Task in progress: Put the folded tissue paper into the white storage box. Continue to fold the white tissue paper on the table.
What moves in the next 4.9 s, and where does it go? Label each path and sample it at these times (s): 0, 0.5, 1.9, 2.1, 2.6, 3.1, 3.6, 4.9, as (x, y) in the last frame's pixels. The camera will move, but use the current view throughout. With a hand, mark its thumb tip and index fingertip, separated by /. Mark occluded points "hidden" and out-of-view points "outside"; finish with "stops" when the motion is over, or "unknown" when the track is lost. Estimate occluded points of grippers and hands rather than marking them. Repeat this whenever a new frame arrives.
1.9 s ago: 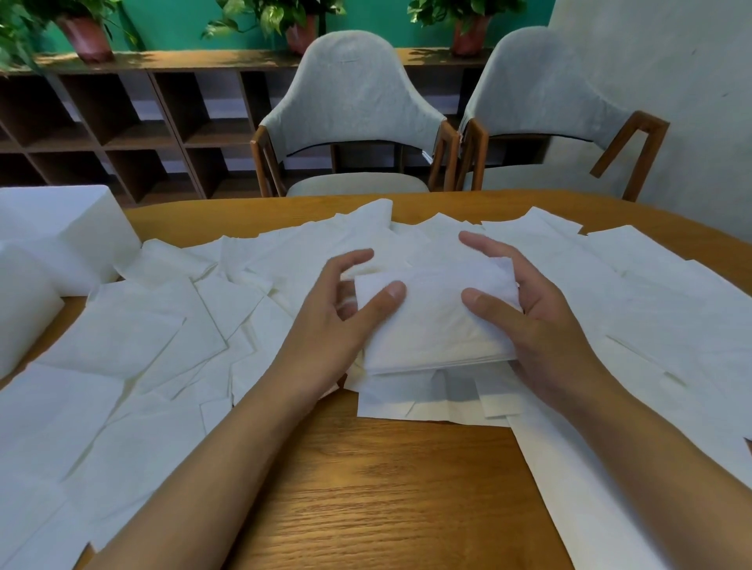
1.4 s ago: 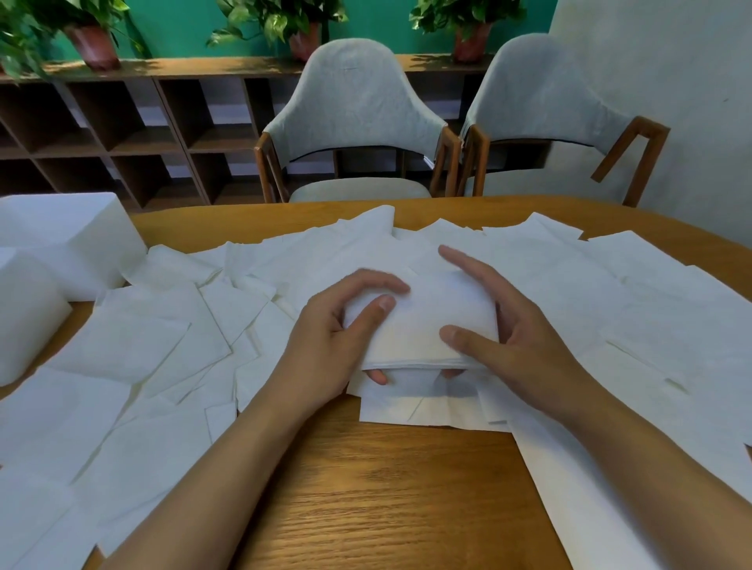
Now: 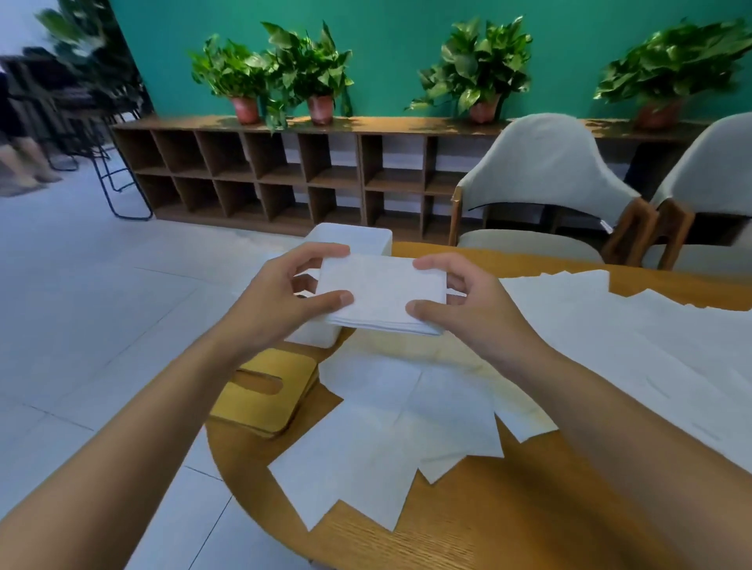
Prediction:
stack of folded white tissues: (381, 293) (292, 259) (304, 287) (304, 287) hidden hidden hidden hidden
stack of folded white tissues: hidden hidden hidden hidden (703, 379) (703, 379) (691, 364) outside
left hand: (349, 289)/(349, 248) (263, 258)/(259, 250) (534, 312)/(529, 283) (613, 346)/(606, 314) (667, 395)/(657, 358) (666, 396)/(656, 372) (680, 381)/(681, 335) (700, 363)/(706, 339)
right hand: (406, 302)/(415, 263) (317, 271)/(331, 248) (562, 342)/(561, 305) (634, 369)/(632, 332) (693, 403)/(706, 358) (698, 384)/(707, 356) (727, 376)/(713, 365) outside

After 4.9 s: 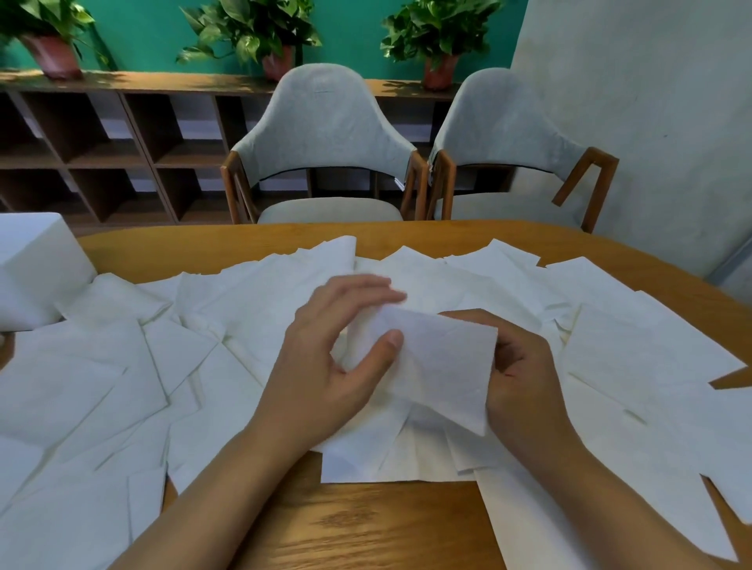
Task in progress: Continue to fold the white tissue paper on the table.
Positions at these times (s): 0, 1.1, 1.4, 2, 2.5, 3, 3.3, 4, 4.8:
stack of folded white tissues: (432, 358) (470, 291) (471, 294) (465, 315) (476, 340) (431, 357) (417, 362) (492, 298) (526, 285)
white tissue sheet: hidden (438, 378) (443, 385) (423, 352) (406, 370) (407, 382) (413, 369) hidden hidden
white tissue sheet: hidden hidden hidden hidden hidden hidden hidden (456, 375) (464, 359)
left hand: (393, 328)/(398, 297) (428, 391)/(424, 352) (445, 410)/(447, 381) (399, 338)/(402, 308) (386, 332)/(395, 325) (396, 344)/(393, 326) (396, 336)/(386, 299) (433, 362)/(432, 343) (430, 338)/(431, 335)
right hand: (434, 346)/(435, 328) (500, 298)/(487, 276) (500, 300)/(486, 279) (443, 339)/(441, 326) (452, 324)/(445, 319) (417, 355)/(415, 318) (429, 338)/(445, 274) (523, 303)/(507, 278) (556, 295)/(549, 268)

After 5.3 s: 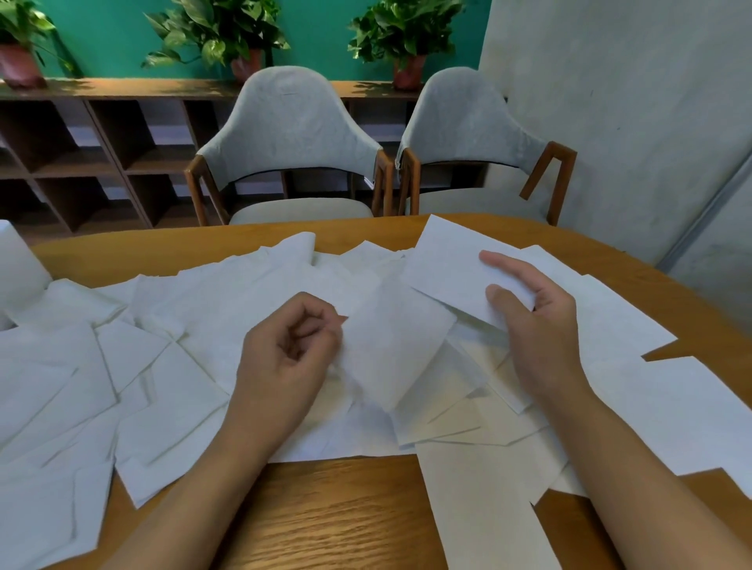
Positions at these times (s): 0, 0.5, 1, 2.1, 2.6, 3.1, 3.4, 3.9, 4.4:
stack of folded white tissues: (465, 268) (439, 287) (434, 268) (380, 344) (399, 322) (438, 279) (438, 281) (427, 281) (439, 288)
white tissue sheet: (394, 338) (353, 331) (376, 341) (380, 344) (398, 322) hidden hidden hidden hidden
white tissue sheet: hidden hidden hidden hidden hidden (439, 363) (439, 363) (419, 342) (386, 300)
left hand: (335, 327)/(343, 336) (341, 315)/(332, 284) (339, 319)/(347, 317) (366, 326)/(346, 288) (364, 323)/(335, 262) (397, 387)/(401, 357) (430, 395)/(446, 358) (377, 336)/(380, 343) (314, 307)/(327, 311)
right hand: (496, 279)/(488, 254) (463, 292)/(454, 269) (488, 277)/(447, 261) (399, 337)/(416, 260) (423, 319)/(414, 275) (469, 287)/(456, 269) (471, 290)/(456, 272) (467, 282)/(444, 275) (425, 330)/(425, 297)

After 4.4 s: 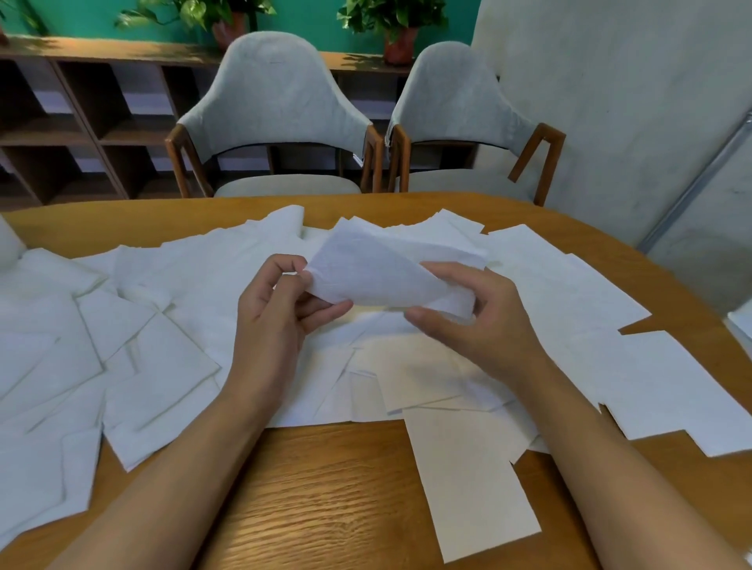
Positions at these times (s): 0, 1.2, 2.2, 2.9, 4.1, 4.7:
stack of folded white tissues: (429, 259) (383, 302) (412, 284) (421, 271) (377, 312) (389, 297)
white tissue sheet: (376, 270) (383, 302) hidden hidden hidden hidden
white tissue sheet: (418, 374) (418, 374) (420, 370) (362, 314) (373, 312) (388, 297)
left hand: (304, 277)/(316, 280) (352, 285)/(335, 261) (417, 385)/(421, 380) (330, 300)/(339, 314) (364, 289)/(350, 292) (356, 290)/(333, 239)
right hand: (414, 300)/(415, 268) (401, 293)/(417, 241) (435, 285)/(422, 266) (447, 262)/(420, 260) (392, 297)/(416, 225) (411, 301)/(395, 280)

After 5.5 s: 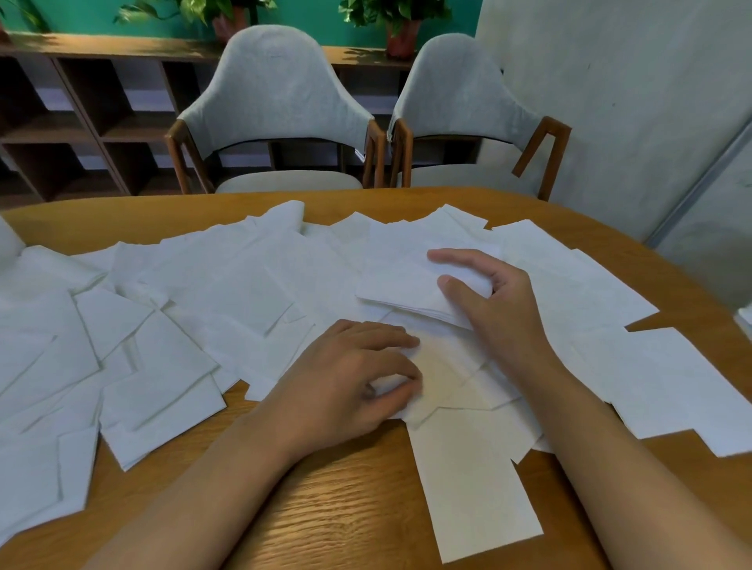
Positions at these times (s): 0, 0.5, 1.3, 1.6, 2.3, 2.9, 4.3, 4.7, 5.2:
stack of folded white tissues: (418, 277) (417, 281) (425, 287) (434, 254) (425, 220) (411, 236) (385, 312) (381, 311) (406, 284)
white tissue sheet: (429, 378) (427, 375) (395, 344) (407, 289) (400, 272) (393, 293) (383, 311) (379, 310) hidden
left hand: (420, 390)/(423, 377) (425, 416)/(418, 408) (373, 305)/(373, 305) (393, 322)/(377, 291) (356, 284)/(326, 209) (370, 291)/(370, 279) (347, 271)/(334, 248) (348, 277)/(328, 229) (394, 386)/(421, 386)
right hand: (445, 273)/(432, 254) (442, 275)/(428, 257) (394, 340)/(396, 306) (441, 282)/(443, 278) (460, 246)/(453, 252) (447, 255)/(441, 265) (418, 271)/(416, 224) (404, 303)/(387, 275) (434, 282)/(421, 261)

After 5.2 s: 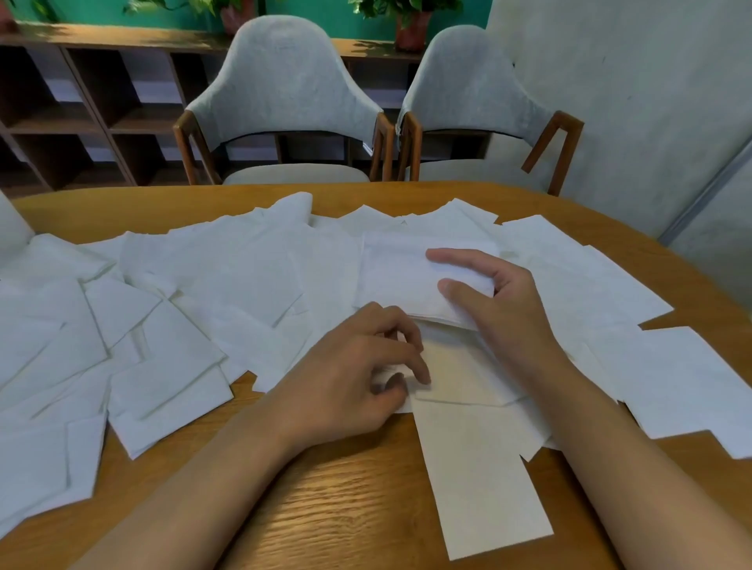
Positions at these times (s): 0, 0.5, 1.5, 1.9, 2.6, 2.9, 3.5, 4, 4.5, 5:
stack of folded white tissues: (417, 277) (412, 284) (399, 309) (395, 311) (400, 304) (401, 295) (421, 271) (416, 277) stops
white tissue sheet: (479, 475) (487, 475) (395, 318) (392, 317) (398, 305) (399, 296) hidden hidden hidden hidden
left hand: (404, 380)/(431, 381) (443, 423)/(452, 417) (358, 282)/(365, 281) (356, 278)/(363, 279) (359, 266)/(334, 221) (370, 282)/(357, 221) (431, 387)/(424, 358) (432, 386)/(442, 367) (421, 383)/(437, 376) (423, 390)/(433, 382)
right hand: (445, 276)/(432, 254) (441, 281)/(425, 259) (426, 289)/(414, 276) (411, 296)/(418, 232) (420, 285)/(431, 219) (430, 286)/(410, 263) (458, 266)/(447, 236) (449, 271)/(436, 243) stops

